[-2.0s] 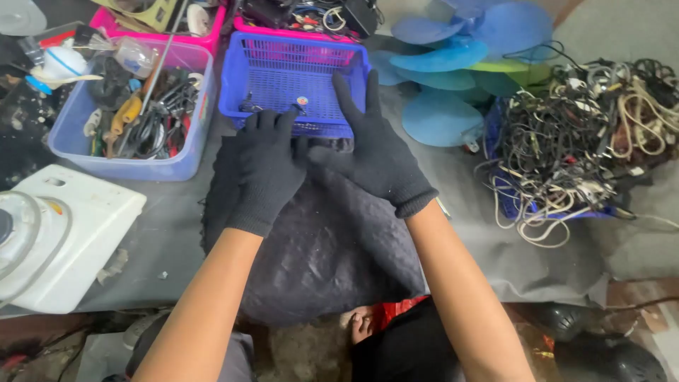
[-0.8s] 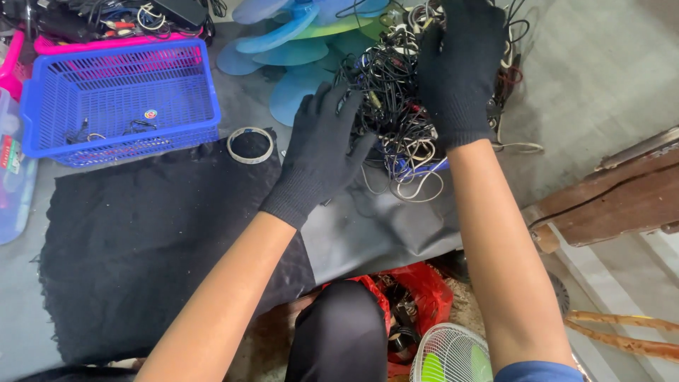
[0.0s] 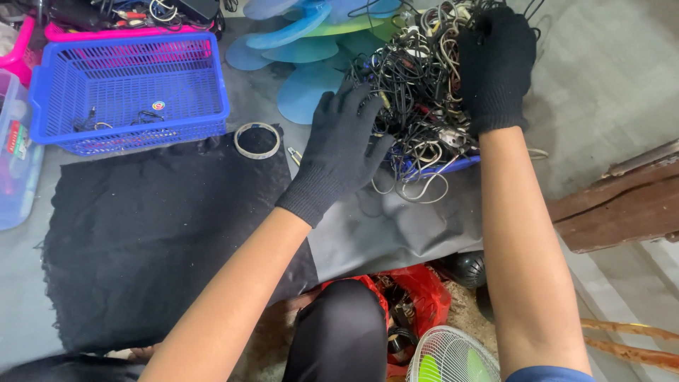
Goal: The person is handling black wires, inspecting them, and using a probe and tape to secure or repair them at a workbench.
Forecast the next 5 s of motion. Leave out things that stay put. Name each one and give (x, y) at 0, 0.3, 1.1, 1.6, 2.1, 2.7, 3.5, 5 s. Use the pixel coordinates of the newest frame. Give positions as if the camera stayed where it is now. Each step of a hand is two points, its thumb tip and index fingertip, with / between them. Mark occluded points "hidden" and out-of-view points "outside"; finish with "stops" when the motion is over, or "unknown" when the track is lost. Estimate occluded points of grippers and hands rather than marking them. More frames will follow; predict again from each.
thin black wire bundle: hidden hidden (243, 86) (117, 137) (102, 148) (78, 145) (146, 153) (96, 166)
left hand: (390, 138)/(381, 103) (390, 134)/(379, 97) (257, 107)/(274, 123) (136, 151)/(104, 187) (111, 166)/(108, 180) (83, 163)/(87, 184) (127, 165)/(92, 137) (84, 146)/(105, 144)
right hand: (473, 30)/(483, 26) (491, 8)/outside (296, 79)/(287, 81) (135, 154)/(145, 162) (153, 140)/(163, 149) (203, 118)/(201, 144) (147, 145)/(153, 150) (101, 183)/(107, 175)

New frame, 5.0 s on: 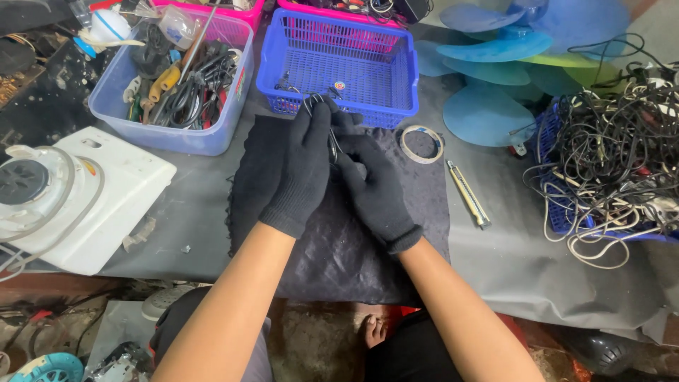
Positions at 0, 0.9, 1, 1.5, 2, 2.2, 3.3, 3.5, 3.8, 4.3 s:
thin black wire bundle: (327, 127) (347, 130) (359, 139) (374, 138) (324, 108) (325, 106) (347, 145) (355, 139) (354, 129) (348, 135)
left hand: (324, 107)/(337, 110) (263, 82)/(279, 88) (271, 85)/(289, 90) (398, 161)/(382, 141) (309, 95)/(328, 104) (301, 92)/(321, 97) (341, 112)/(348, 134) (346, 116)/(357, 141) (339, 122)/(363, 135) (321, 99)/(334, 132)
right hand: (332, 145)/(332, 138) (417, 112)/(406, 123) (430, 110)/(411, 117) (426, 110)/(431, 106) (405, 124)/(413, 121) (415, 124)/(422, 123) (399, 123)/(395, 135) (387, 126)/(388, 132) (388, 123)/(390, 126) (358, 138)/(359, 124)

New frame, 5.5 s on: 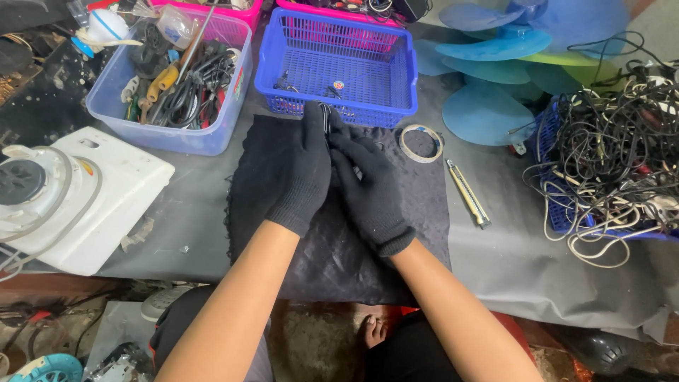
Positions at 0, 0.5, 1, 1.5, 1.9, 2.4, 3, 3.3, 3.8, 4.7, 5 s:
thin black wire bundle: (327, 123) (320, 130) (301, 104) (338, 156) (357, 162) (359, 167) (360, 171) (362, 164) (354, 140) (337, 135) (327, 144)
left hand: (317, 104)/(339, 129) (293, 101)/(319, 124) (285, 98)/(309, 112) (301, 104)/(317, 121) (307, 93)/(334, 131) (338, 109)/(343, 141) (358, 124)/(355, 144) (370, 128)/(353, 152) (364, 113)/(350, 148) (330, 107)/(328, 136) (314, 105)/(332, 128)
right hand: (333, 147)/(331, 135) (322, 158)/(330, 148) (323, 176)/(323, 169) (349, 153)/(353, 149) (374, 134)/(369, 156) (360, 130)/(356, 146) (368, 132)/(363, 132) (362, 142)/(369, 127) (356, 145)/(357, 140) (346, 153)/(351, 140) (329, 158)/(331, 142)

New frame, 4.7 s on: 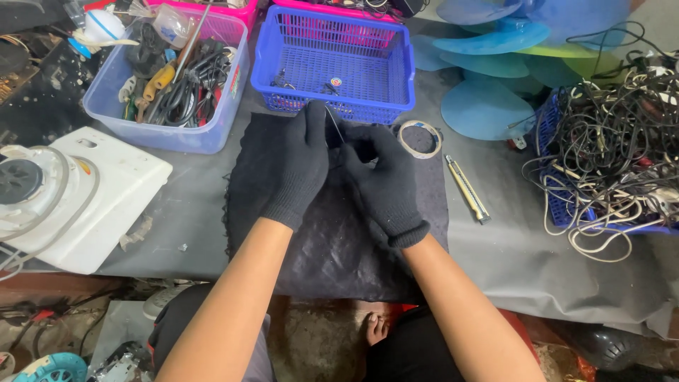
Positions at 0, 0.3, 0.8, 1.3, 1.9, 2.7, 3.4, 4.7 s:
thin black wire bundle: (333, 129) (324, 139) (318, 158) (349, 158) (347, 161) (367, 164) (355, 146) (344, 150)
left hand: (326, 102)/(324, 131) (310, 99)/(328, 122) (272, 96)/(296, 113) (342, 108)/(341, 133) (344, 106)/(345, 138) (360, 124)/(347, 166) (356, 125)/(354, 151) (349, 107)/(339, 139)
right hand: (343, 147)/(348, 135) (325, 153)/(327, 137) (330, 161)/(330, 158) (337, 150)/(356, 144) (353, 153)/(361, 152) (365, 133)/(368, 144) (360, 132)/(361, 131) (348, 143)/(344, 124)

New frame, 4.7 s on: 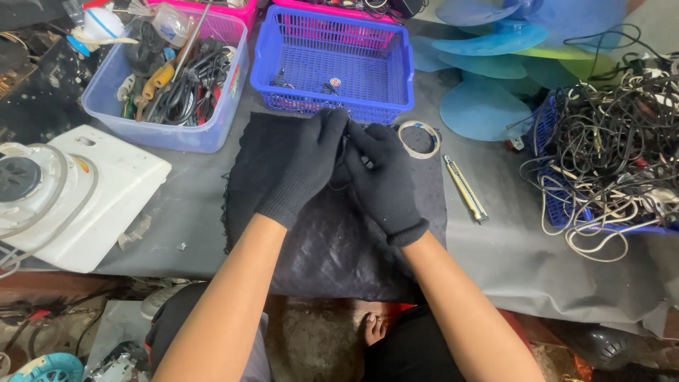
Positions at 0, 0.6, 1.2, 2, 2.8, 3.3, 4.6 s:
thin black wire bundle: (343, 151) (333, 144) (334, 136) (327, 157) (319, 168) (335, 166) (357, 134)
left hand: (348, 108)/(337, 140) (324, 100)/(333, 130) (330, 103)/(340, 128) (307, 102)/(322, 133) (311, 95)/(319, 125) (334, 106)/(333, 140) (347, 107)/(346, 134)
right hand: (346, 144)/(343, 125) (324, 154)/(341, 145) (328, 144)/(343, 137) (336, 171)/(341, 163) (330, 208)/(317, 184) (327, 168)/(330, 159) (359, 132)/(362, 131)

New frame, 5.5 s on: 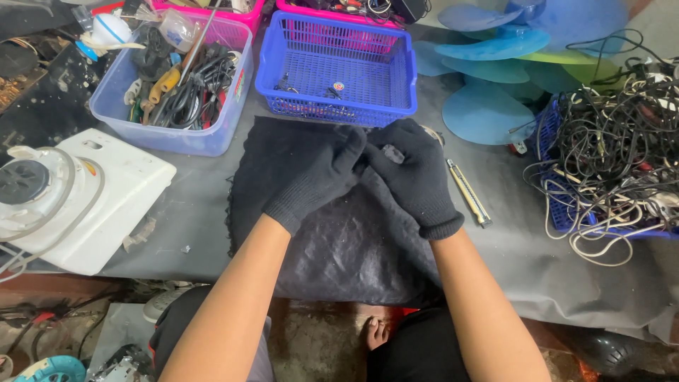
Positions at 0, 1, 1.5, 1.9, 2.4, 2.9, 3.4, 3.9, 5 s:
thin black wire bundle: (362, 154) (356, 170) (349, 178) (377, 151) (384, 147) (376, 134) (366, 132) (367, 131) (356, 136)
thin roll of tape: (432, 135) (432, 135) hidden hidden hidden (428, 143) (421, 138) (444, 121) (381, 124)
left hand: (365, 135)/(356, 178) (364, 134)/(349, 183) (378, 154)/(372, 175) (379, 144)/(377, 164) (385, 145)/(378, 171) (371, 141)/(369, 157) (367, 135)/(355, 160) (364, 134)/(356, 161) (389, 149)/(369, 151)
right hand: (358, 143)/(366, 142) (349, 157)/(355, 150) (366, 152)/(370, 144) (370, 147)/(373, 138) (389, 138)/(390, 134) (421, 142)/(428, 132) (411, 154)/(406, 140) (448, 124)/(456, 116) (380, 144)/(388, 131)

